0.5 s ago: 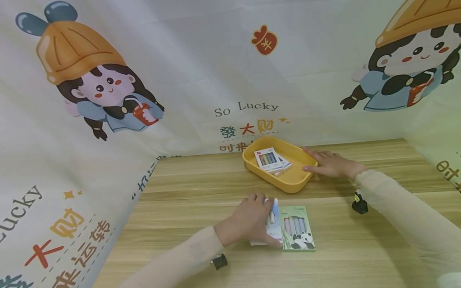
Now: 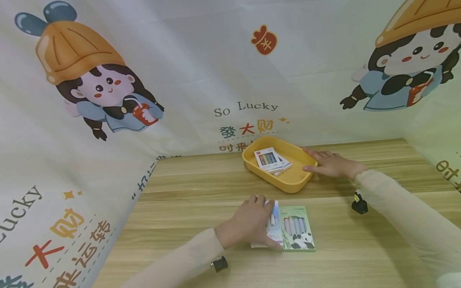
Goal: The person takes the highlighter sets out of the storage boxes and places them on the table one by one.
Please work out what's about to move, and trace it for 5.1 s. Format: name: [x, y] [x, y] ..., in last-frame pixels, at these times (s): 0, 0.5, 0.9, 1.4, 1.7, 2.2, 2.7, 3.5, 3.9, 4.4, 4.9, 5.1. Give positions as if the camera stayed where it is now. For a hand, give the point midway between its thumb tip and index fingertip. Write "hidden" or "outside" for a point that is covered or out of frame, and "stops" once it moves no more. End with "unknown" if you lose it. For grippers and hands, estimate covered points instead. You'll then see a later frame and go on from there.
left hand: [269, 217] [269, 218] [269, 219] [268, 220] [268, 220] [268, 221] [268, 222] [269, 222] [268, 212] [266, 196] [265, 177] [266, 171]

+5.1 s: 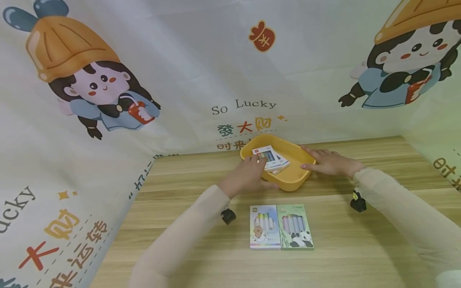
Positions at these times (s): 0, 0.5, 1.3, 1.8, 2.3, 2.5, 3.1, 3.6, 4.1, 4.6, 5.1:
left hand: [265, 169] [267, 157] [266, 146] [265, 149] [268, 153] [269, 155] [267, 159] stops

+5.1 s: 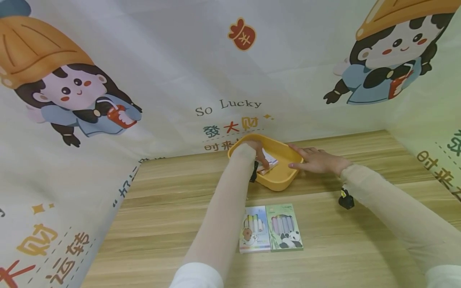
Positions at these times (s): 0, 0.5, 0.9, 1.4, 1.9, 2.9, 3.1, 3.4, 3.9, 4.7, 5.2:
white highlighter set with red logo: [259, 158] [257, 156] [256, 154] [254, 154] [251, 155] [247, 163] [246, 165] [243, 169] [239, 173] [232, 178] [227, 181]
left hand: [256, 161] [255, 159] [256, 149] [254, 148] [252, 153] [248, 160] [247, 163] [245, 165] [242, 169] [235, 172] [230, 176]

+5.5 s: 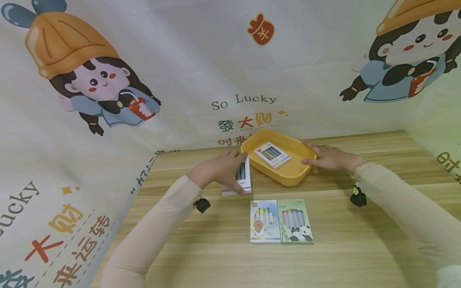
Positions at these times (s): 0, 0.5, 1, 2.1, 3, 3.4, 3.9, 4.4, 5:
white highlighter set with red logo: [237, 176] [235, 178] [233, 181] [231, 187] [233, 198] [233, 203] [235, 211] [235, 215] [235, 219]
left hand: [240, 170] [238, 173] [237, 176] [235, 182] [237, 193] [238, 198] [239, 205] [240, 209] [240, 213]

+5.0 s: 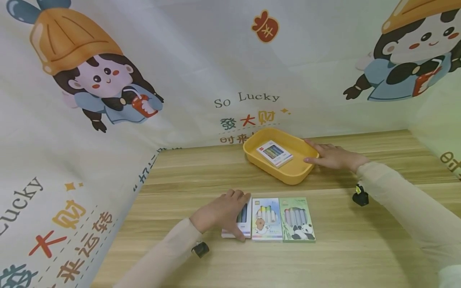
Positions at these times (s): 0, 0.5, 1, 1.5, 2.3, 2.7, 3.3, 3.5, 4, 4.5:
left hand: [242, 211] [243, 213] [243, 213] [243, 214] [243, 190] [250, 174] [265, 153] [268, 148] [268, 147] [273, 145]

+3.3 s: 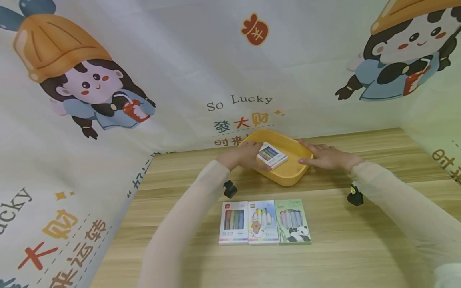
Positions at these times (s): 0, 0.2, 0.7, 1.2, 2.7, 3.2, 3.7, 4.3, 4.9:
white highlighter set with red logo: [270, 155] [270, 155] [270, 155] [270, 155] [278, 158] [279, 158] [278, 155] [276, 148] [272, 142]
left hand: [259, 154] [262, 150] [263, 148] [268, 147] [270, 153] [271, 155] [273, 151] [272, 143] [269, 135]

